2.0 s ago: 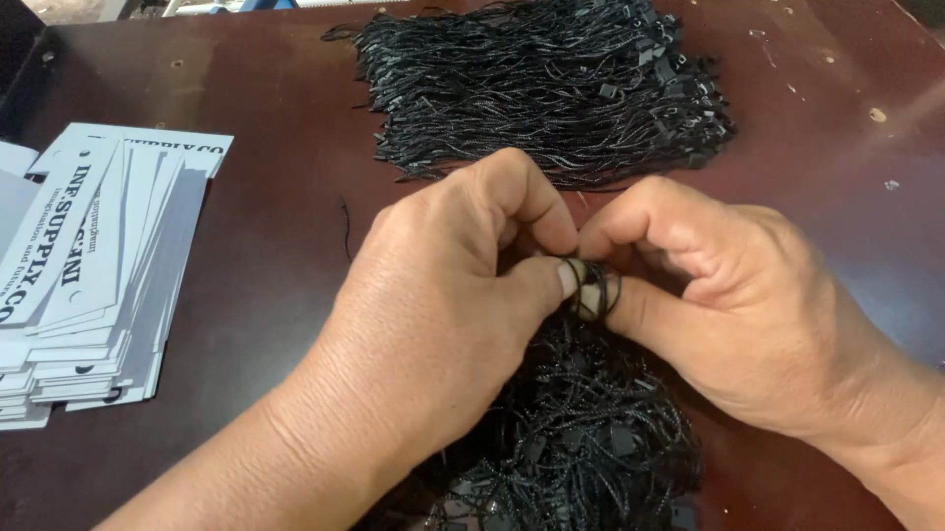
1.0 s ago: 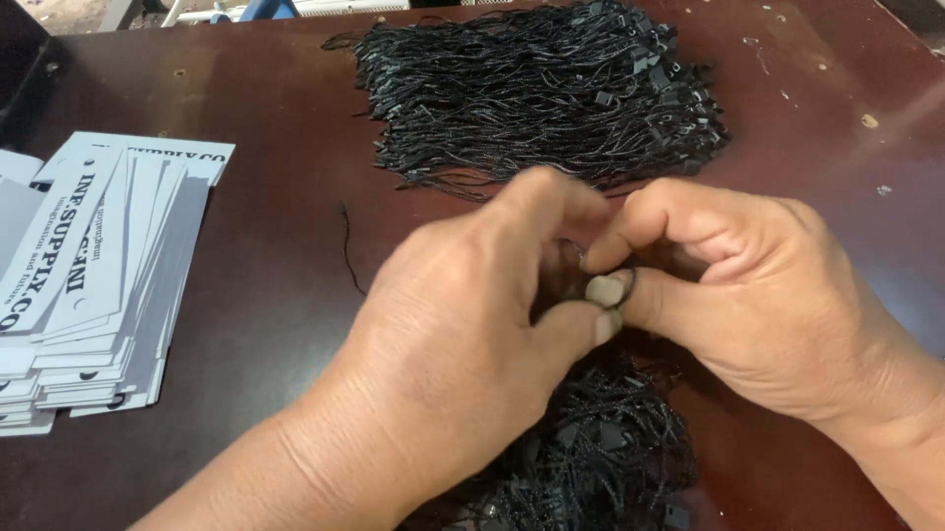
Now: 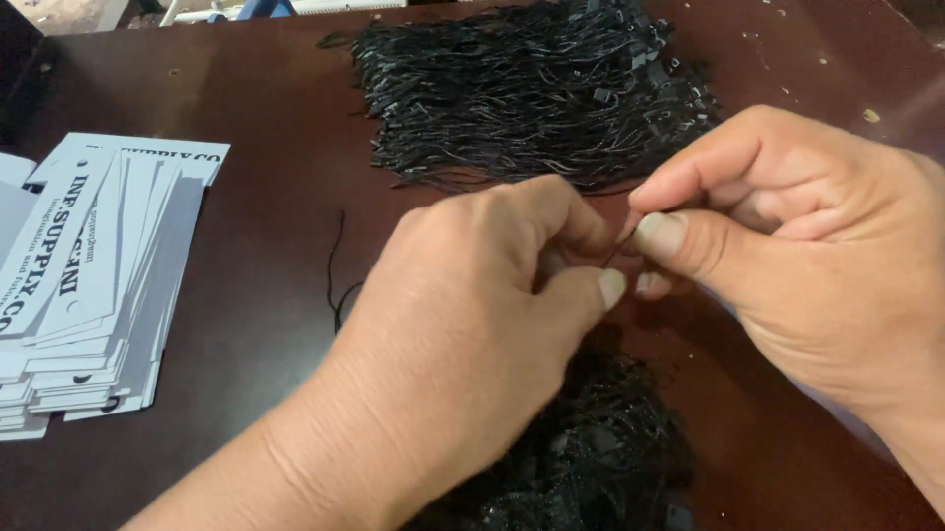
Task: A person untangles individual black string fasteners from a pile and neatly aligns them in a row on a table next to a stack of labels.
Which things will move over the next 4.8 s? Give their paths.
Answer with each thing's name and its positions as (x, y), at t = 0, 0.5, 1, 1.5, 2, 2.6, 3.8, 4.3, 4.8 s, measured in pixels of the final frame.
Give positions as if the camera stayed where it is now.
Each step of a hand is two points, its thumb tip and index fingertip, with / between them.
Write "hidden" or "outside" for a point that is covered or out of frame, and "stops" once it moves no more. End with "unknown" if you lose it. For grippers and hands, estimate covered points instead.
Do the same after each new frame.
tangled pile of black string fasteners: (576, 440) (488, 425) (526, 416) (537, 403) (545, 416) (583, 415) stops
black string fastener: (617, 248) (583, 210) (606, 231) (647, 185) (660, 183) (623, 202) (577, 185) (558, 185) (550, 191)
left hand: (608, 280)/(614, 270) (548, 270)/(523, 306) (485, 274)/(471, 305) (498, 143)/(499, 163) (570, 199)/(552, 220) (567, 269)/(550, 312) (399, 191)/(391, 236) (401, 184)/(386, 207) (396, 178)/(381, 198)
right hand: (628, 227)/(648, 204) (748, 155)/(744, 162) (770, 148)/(781, 147) (806, 136)/(808, 130) (792, 145)/(793, 143) (766, 151)/(764, 156) (759, 153)/(763, 145) (696, 166)/(717, 185) (707, 157)/(717, 190)

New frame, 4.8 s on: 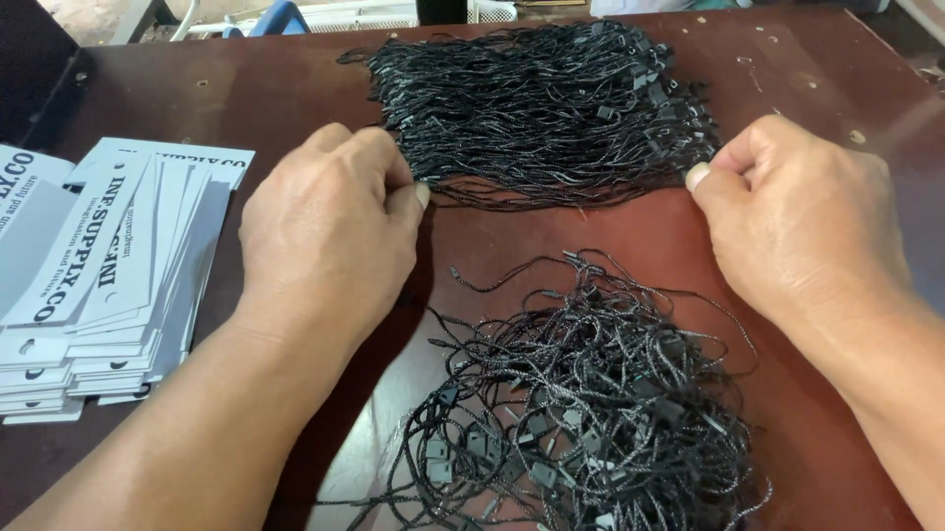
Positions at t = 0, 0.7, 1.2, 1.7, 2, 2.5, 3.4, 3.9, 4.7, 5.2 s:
tangled pile of black string fasteners: (583, 410) (583, 410) (583, 410) (583, 410) (620, 408) (605, 435) (607, 420) (602, 434) (633, 422) (628, 426)
left hand: (413, 185)/(399, 204) (505, 210)/(452, 202) (509, 289)/(490, 259) (494, 282)/(482, 265) (557, 368)/(543, 341) (586, 272)/(536, 324) (563, 266)/(536, 303) (591, 256)/(565, 325) (622, 289)/(614, 273) (622, 294)/(564, 307)
right hand: (705, 169)/(715, 201) (672, 199)/(663, 183) (605, 311)/(586, 276) (620, 273)/(617, 286) (648, 266)/(635, 262) (595, 318)/(607, 268) (617, 273)/(615, 273) (576, 313)/(605, 274) (624, 264)/(632, 259) (619, 270)/(619, 265)

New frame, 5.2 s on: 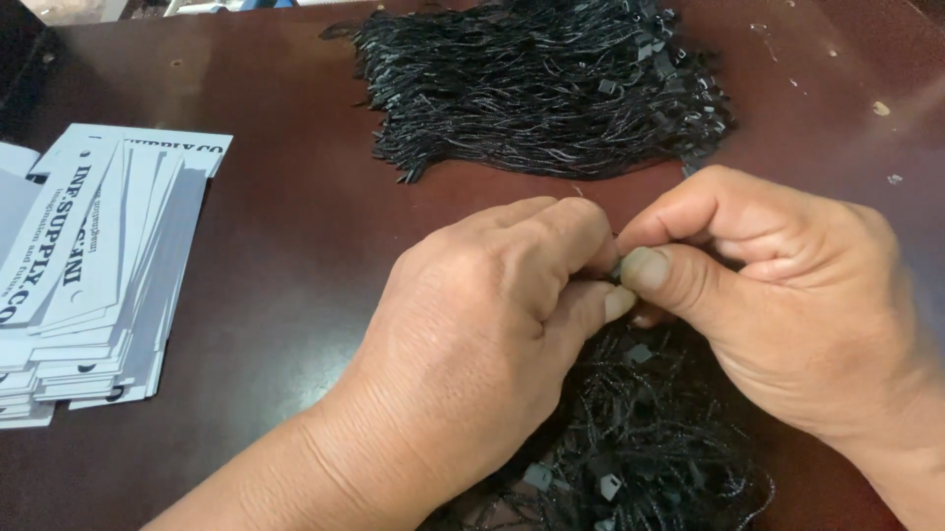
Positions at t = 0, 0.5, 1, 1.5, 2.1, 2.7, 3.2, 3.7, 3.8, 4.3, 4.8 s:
tangled pile of black string fasteners: (628, 428) (630, 428) (606, 411) (620, 425) (597, 409) (599, 417) (596, 429) (598, 432) (606, 433) (611, 454) (569, 420)
black string fastener: (616, 273) (613, 268) (634, 241) (649, 241) (641, 236) (651, 212) (649, 185) (707, 233) (700, 227) (695, 217) (623, 230)
left hand: (621, 288)/(557, 305) (604, 259)/(546, 309) (512, 288)/(498, 314) (613, 263)/(610, 299) (553, 242)/(550, 284) (503, 290)/(558, 285) (628, 230)/(614, 280) (554, 355)/(564, 384) (517, 359)/(539, 395) (720, 247)/(717, 301) (557, 306)/(539, 321)
right hand: (619, 261)/(618, 256) (605, 279)/(607, 236) (657, 228)/(689, 226) (674, 201)/(686, 164) (726, 237)/(706, 194) (782, 168)/(761, 141) (705, 147)/(707, 121) (872, 108)/(851, 103) (850, 91)/(833, 94) (741, 92)/(741, 94) (796, 107)/(792, 114)

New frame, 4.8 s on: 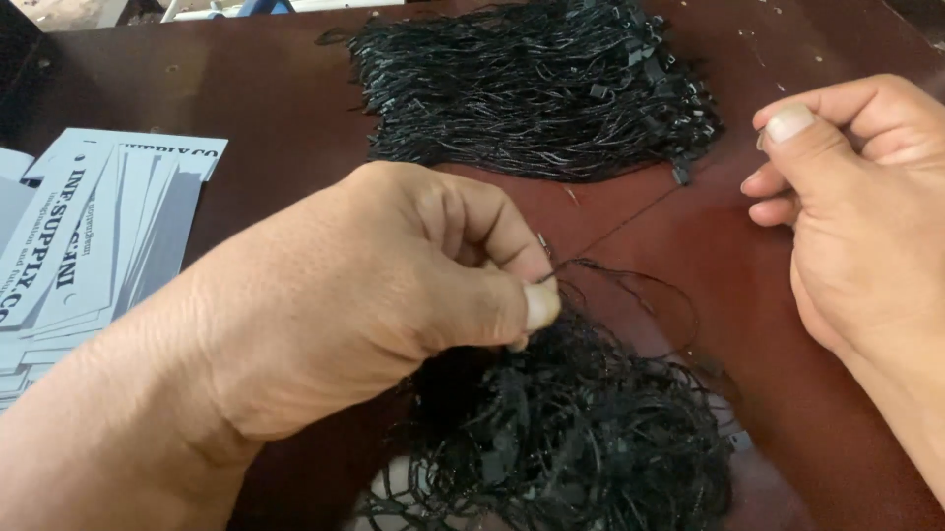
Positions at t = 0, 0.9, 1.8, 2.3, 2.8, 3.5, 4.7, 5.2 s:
tangled pile of black string fasteners: (561, 420) (550, 410) (550, 410) (550, 410) (550, 410) (593, 433) (541, 409) (541, 409)
black string fastener: (613, 232) (559, 190) (551, 206) (557, 182) hidden hidden hidden hidden
black string fastener: hidden hidden hidden hidden hidden (580, 271) (587, 183) (548, 209)
left hand: (548, 307)/(530, 322) (383, 208)/(388, 259) (398, 167)/(430, 178) (495, 203)/(495, 224) (538, 252)/(542, 263) (567, 249)/(553, 258) (420, 193)/(408, 252) (373, 210)/(367, 235)
right hand: (782, 112)/(778, 119) (742, 143)/(731, 147) (698, 192)/(675, 175) (676, 205)/(649, 191) (650, 230)/(639, 219) (580, 283)/(607, 268) (760, 172)/(748, 166) (724, 206)/(717, 216)

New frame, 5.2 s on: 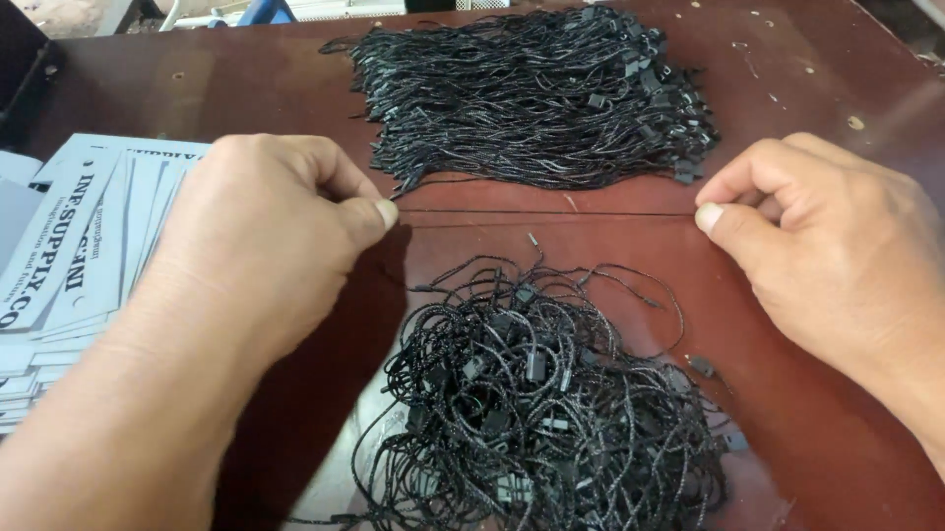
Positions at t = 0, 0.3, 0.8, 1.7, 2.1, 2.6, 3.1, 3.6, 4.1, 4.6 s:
tangled pile of black string fasteners: (539, 406) (539, 406) (539, 406) (564, 415) (552, 416) (593, 458) (539, 458) (513, 410) (513, 410) (556, 438)
black string fastener: (546, 212) (554, 200) (556, 173) (555, 185) (555, 185) (555, 185) (555, 185) (555, 185) hidden hidden
black string fastener: hidden hidden hidden hidden (657, 333) (680, 304) (685, 254) (542, 226) (544, 190) (545, 192)
left hand: (376, 213)/(370, 237) (405, 197)/(392, 216) (402, 160)/(387, 161) (529, 279)/(530, 293) (486, 261)/(488, 268) (674, 335)/(645, 336) (649, 290)/(632, 324) (370, 225)/(384, 245) (404, 169)/(400, 181) (581, 316)/(543, 319)
right hand: (717, 209)/(710, 220) (707, 189)/(713, 202) (715, 154)/(721, 187) (677, 375)/(665, 350) (676, 328)/(687, 324) (689, 246)/(675, 240) (715, 136)/(725, 114) (703, 222)/(693, 228) (678, 174)/(700, 193) (680, 393)/(692, 388)

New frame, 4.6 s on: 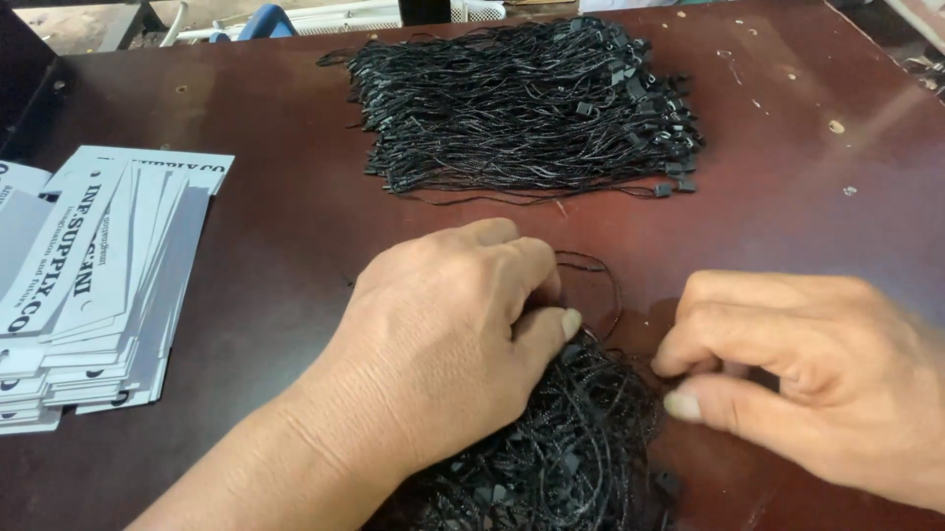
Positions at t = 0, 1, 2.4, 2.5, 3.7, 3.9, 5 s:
tangled pile of black string fasteners: (546, 435) (517, 429) (507, 416) (507, 416) (518, 418) (535, 423) (556, 435)
black string fastener: (657, 381) (603, 207) (529, 203) (533, 202) (536, 202) (536, 202) hidden
black string fastener: hidden hidden hidden hidden hidden (558, 280) (601, 244)
left hand: (568, 315)/(532, 319) (566, 214)/(555, 240) (385, 199)/(390, 218) (387, 195)/(391, 217) (487, 288)/(477, 284) (545, 274)/(542, 284) (600, 271)/(599, 277)
right hand: (664, 389)/(676, 385) (668, 183)/(664, 172) (682, 207)/(681, 210) (674, 202)/(682, 209) (690, 176)/(692, 171) (576, 277)/(577, 254) (621, 228)/(608, 211)

